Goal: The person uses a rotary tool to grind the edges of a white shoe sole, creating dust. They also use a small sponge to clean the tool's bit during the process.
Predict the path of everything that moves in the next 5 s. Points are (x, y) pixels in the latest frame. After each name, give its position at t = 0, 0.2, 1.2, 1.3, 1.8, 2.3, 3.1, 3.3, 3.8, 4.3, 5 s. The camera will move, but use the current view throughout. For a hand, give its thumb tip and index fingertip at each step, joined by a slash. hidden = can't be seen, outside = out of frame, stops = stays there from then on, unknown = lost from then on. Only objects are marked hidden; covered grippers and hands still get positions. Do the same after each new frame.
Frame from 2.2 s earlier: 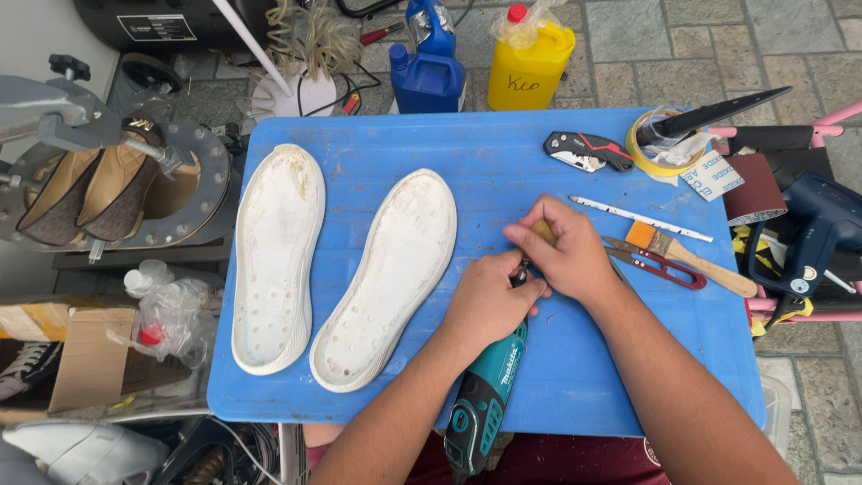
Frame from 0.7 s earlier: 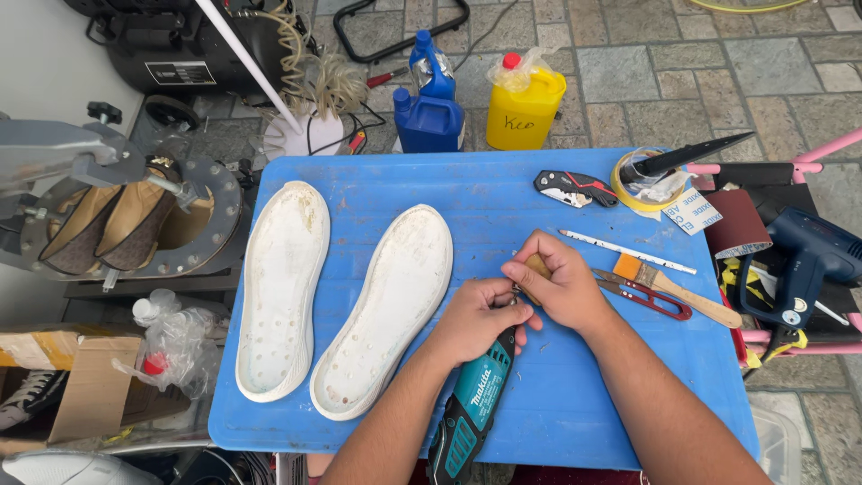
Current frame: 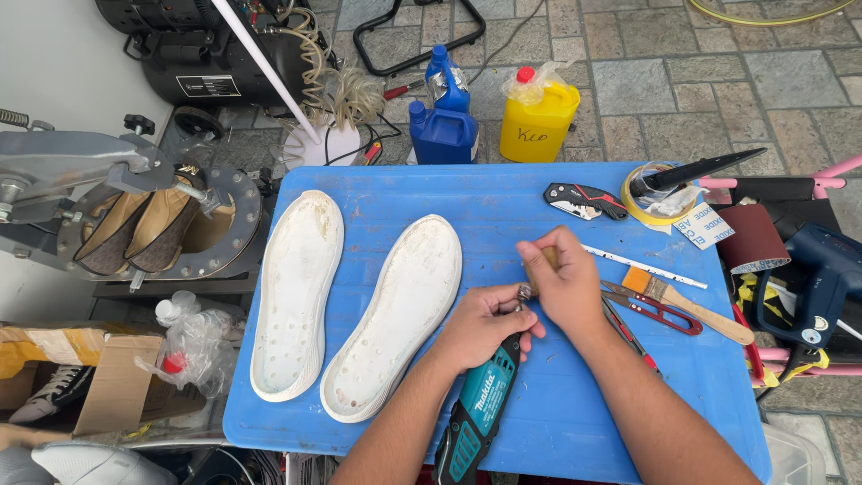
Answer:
teal Makita rotary tool: (486, 391) (480, 386) (476, 387) (475, 388) (472, 390) stops
small brown sponge: (548, 259) (548, 274) (534, 280) (534, 280) (533, 291) (536, 288) (534, 293) hidden hidden hidden hidden
left hand: (533, 316)/(541, 308) (527, 311)/(541, 290) (520, 309)/(527, 294) (520, 309)/(528, 292) (518, 307)/(525, 288) (517, 308)/(531, 302) (509, 310)/(524, 302) (511, 311)/(526, 301) stops
right hand: (523, 247)/(534, 255) (529, 256)/(538, 260) (513, 283)/(510, 284) (514, 283)/(512, 285) (534, 258)/(529, 265) (514, 294)/(512, 286) (507, 301)/(506, 289) (506, 291)/(509, 291) (509, 293)/(509, 287) (511, 288)/(511, 283) (511, 283)/(512, 283)

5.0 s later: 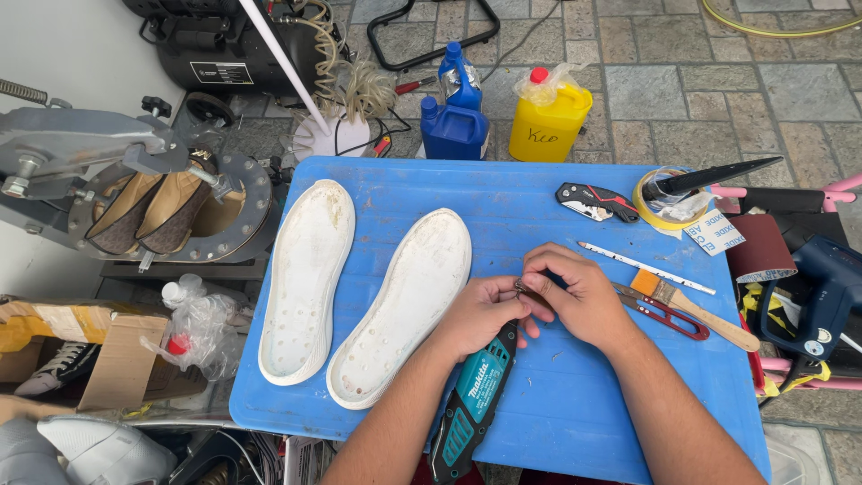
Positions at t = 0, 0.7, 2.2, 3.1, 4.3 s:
teal Makita rotary tool: (477, 379) (476, 375) (481, 374) (540, 311) (599, 278)
small brown sponge: hidden hidden (543, 293) hidden (443, 206)
left hand: (529, 303)/(544, 300) (527, 300)/(544, 290) (510, 273)/(520, 262) (512, 195)/(525, 187) (450, 225)/(436, 204)
right hand: (526, 278)/(526, 278) (529, 283)/(528, 276) (536, 300)/(535, 275) (532, 302)/(511, 282) (621, 242)/(572, 235)

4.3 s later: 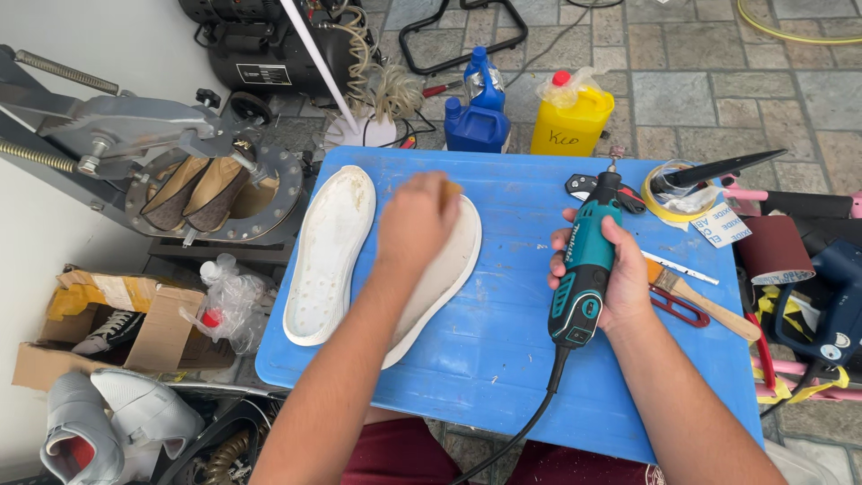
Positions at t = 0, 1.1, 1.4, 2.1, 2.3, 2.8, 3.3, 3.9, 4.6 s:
teal Makita rotary tool: (590, 253) (579, 258) (561, 261) (567, 259) (554, 261) (548, 259) (546, 264) (553, 304) (544, 299)
small brown sponge: (451, 190) (415, 188) stops
white shoe sole: (431, 280) (431, 280) (438, 279) (452, 239) (468, 231) (470, 224) (461, 208) (468, 237) (467, 243)
left hand: (453, 202)/(442, 183) (517, 301)/(476, 258) (432, 291)/(404, 265) (439, 215)/(458, 217) (449, 211)/(482, 211) (473, 242)/(476, 215) (455, 221)/(447, 193) (465, 245)/(464, 209) (471, 253)/(474, 218)
right hand: (609, 217)/(567, 214) (586, 230)/(567, 219) (550, 249)/(540, 231) (563, 249)/(545, 225) (549, 251)/(535, 227) (540, 253)/(527, 229) (545, 250)/(528, 233) (515, 328)/(518, 274) (513, 319)/(505, 263)

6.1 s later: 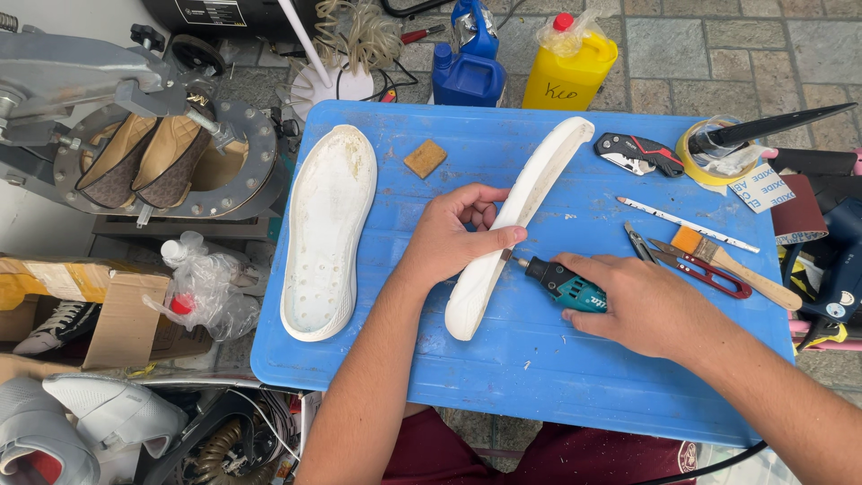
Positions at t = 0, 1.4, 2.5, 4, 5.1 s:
teal Makita rotary tool: (593, 298) (593, 309) (601, 290) (590, 317) (590, 320)
right hand: (562, 321)/(550, 253) (565, 331)/(551, 261) (571, 313)/(561, 246) (563, 337)/(551, 269) (561, 340)/(549, 271)

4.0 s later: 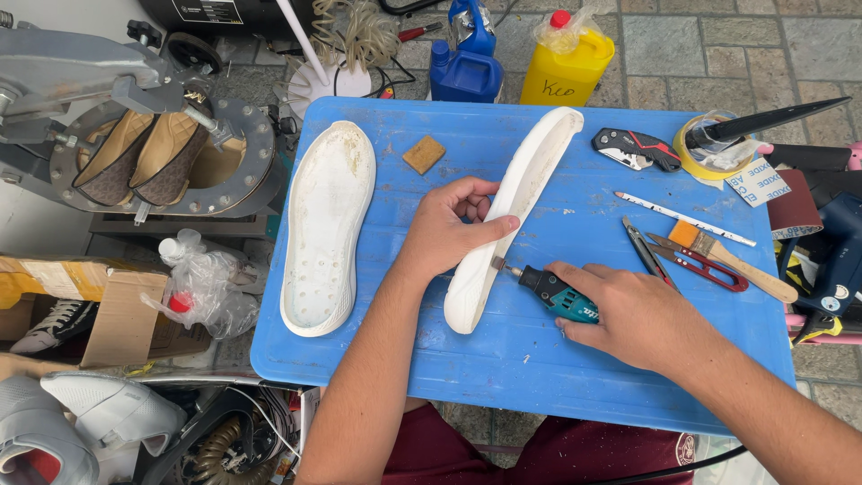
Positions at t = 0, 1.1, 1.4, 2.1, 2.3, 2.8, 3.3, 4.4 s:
teal Makita rotary tool: (586, 310) (587, 313) (588, 311) (588, 317) (589, 313) (589, 316) (637, 297) (655, 263)
left hand: (516, 225)/(505, 195) (515, 224)/(504, 195) (514, 223)/(505, 196) (515, 224)/(504, 195) (516, 225)/(504, 196) (516, 223)/(504, 197) (501, 218)/(497, 198) (664, 453)/(654, 430)
right hand: (560, 330)/(547, 264) (557, 333)/(546, 265) (561, 331)/(552, 265) (563, 338)/(550, 270) (565, 332)/(553, 264) (563, 336)/(551, 268) (593, 314)/(595, 262) (661, 244)/(631, 212)

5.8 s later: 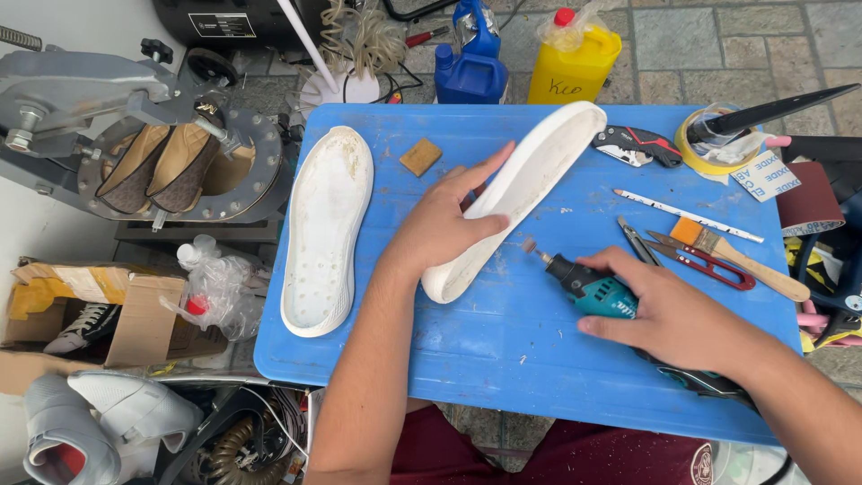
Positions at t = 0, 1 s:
teal Makita rotary tool: (620, 307) (598, 301)
left hand: (503, 223)/(512, 143) (514, 219)/(500, 167)
right hand: (575, 328)/(568, 266) (564, 325)/(539, 251)

